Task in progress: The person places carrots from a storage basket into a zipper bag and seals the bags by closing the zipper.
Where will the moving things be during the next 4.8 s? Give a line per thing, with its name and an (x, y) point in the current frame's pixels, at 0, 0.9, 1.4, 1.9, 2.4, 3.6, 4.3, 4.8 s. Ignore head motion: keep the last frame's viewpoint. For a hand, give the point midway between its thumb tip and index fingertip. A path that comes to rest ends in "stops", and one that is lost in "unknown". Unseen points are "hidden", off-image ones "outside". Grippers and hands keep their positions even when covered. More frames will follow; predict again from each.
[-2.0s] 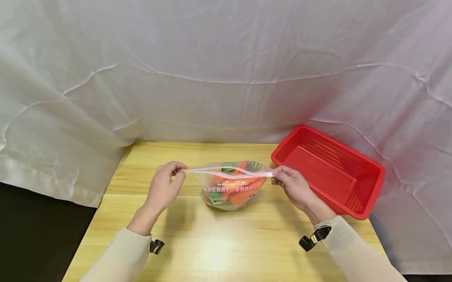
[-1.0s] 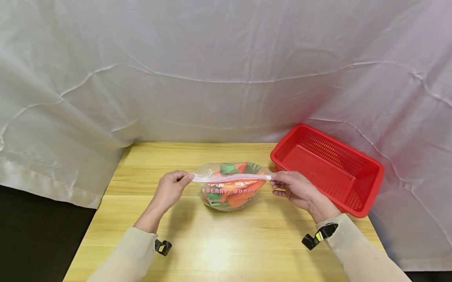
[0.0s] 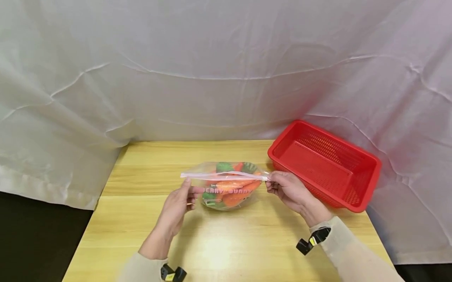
left hand: (198, 184) (264, 181) (267, 182) (267, 180) (263, 180) (258, 177) (252, 175) (252, 174)

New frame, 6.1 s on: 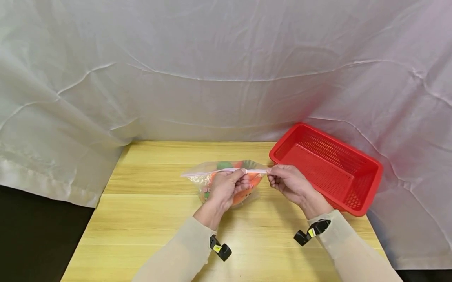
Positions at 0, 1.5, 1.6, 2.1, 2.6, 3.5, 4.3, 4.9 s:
clear zipper bag of carrots: (227, 183) (236, 184) (236, 184) (236, 184) (235, 184) (235, 185) (224, 202) (223, 194)
left hand: (248, 172) (226, 169) (226, 169) (220, 166) (213, 167) (197, 164) (181, 179) (195, 176)
right hand: (269, 173) (276, 170) (276, 170) (277, 170) (278, 169) (278, 169) (269, 186) (265, 169)

